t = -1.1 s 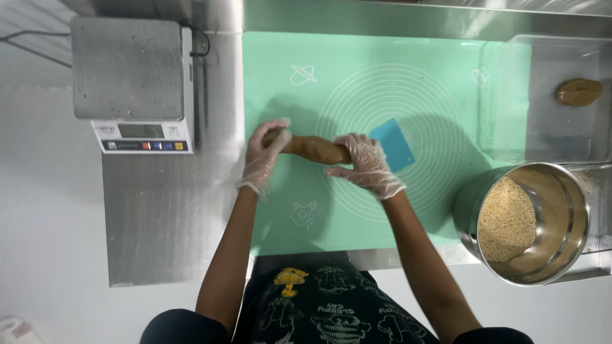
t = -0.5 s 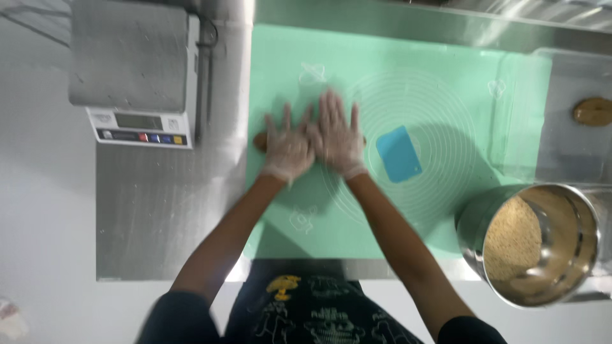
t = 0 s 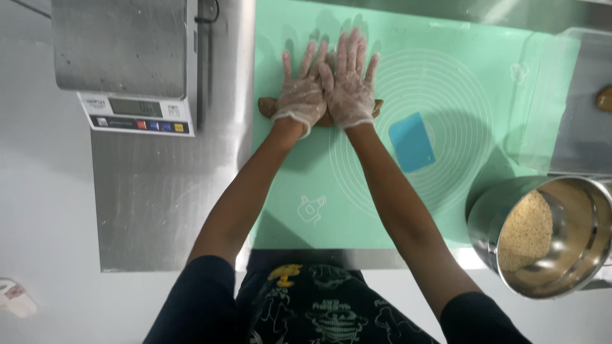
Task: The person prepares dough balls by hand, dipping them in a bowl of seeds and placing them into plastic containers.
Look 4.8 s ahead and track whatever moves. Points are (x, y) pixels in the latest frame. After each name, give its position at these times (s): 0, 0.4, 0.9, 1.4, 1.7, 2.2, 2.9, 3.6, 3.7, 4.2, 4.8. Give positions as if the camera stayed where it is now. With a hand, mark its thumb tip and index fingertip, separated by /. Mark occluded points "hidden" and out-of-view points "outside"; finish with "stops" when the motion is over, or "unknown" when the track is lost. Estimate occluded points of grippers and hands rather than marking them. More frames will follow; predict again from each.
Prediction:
brown dough log: (321, 113) (316, 150) (321, 157) (321, 125) (327, 151) (320, 139) (318, 112) (320, 134) (315, 165) (324, 203) (337, 198)
blue plastic dough scraper: (412, 142) (412, 142) (412, 142) (412, 142) (412, 142) (412, 142) (412, 142) (412, 142) (412, 142) (391, 165) (327, 206)
left hand: (323, 83)/(328, 51) (325, 159)/(318, 125) (324, 167)/(326, 132) (309, 139)/(304, 89) (316, 143)/(305, 132) (320, 141)/(313, 111) (317, 82)/(314, 54) (322, 114)/(297, 79) (322, 179)/(294, 143) (306, 218)/(307, 175) (316, 207)/(313, 187)
right hand: (322, 72)/(346, 40) (327, 149)/(341, 116) (339, 162)/(344, 133) (332, 137)/(338, 87) (341, 149)/(351, 141) (312, 136)/(322, 104) (310, 77)/(328, 43) (334, 98)/(357, 67) (329, 173)/(342, 140) (379, 173)/(411, 153) (327, 212)/(339, 197)

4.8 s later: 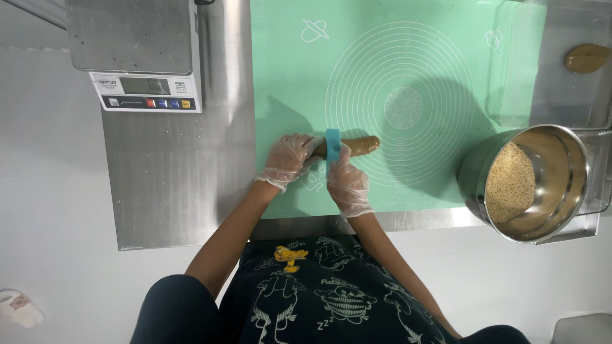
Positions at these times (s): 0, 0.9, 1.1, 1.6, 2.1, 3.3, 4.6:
brown dough log: (339, 147) (354, 136) hidden hidden hidden (333, 128) (343, 136)
blue plastic dough scraper: (333, 146) (416, 145) stops
short brown dough piece: hidden (306, 66) (288, 59) stops
left hand: (320, 159)/(316, 140) (314, 81)/(312, 68) (345, 139)/(355, 117) (353, 164)/(344, 130) (334, 157)/(331, 132) (334, 107)/(327, 82) (279, 148)/(281, 139)
right hand: (331, 161)/(341, 146) (377, 136)/(389, 107) (327, 140)/(340, 107) (341, 155)/(348, 122) (329, 148)/(333, 118) (327, 116)/(347, 84) (315, 146)/(312, 118)

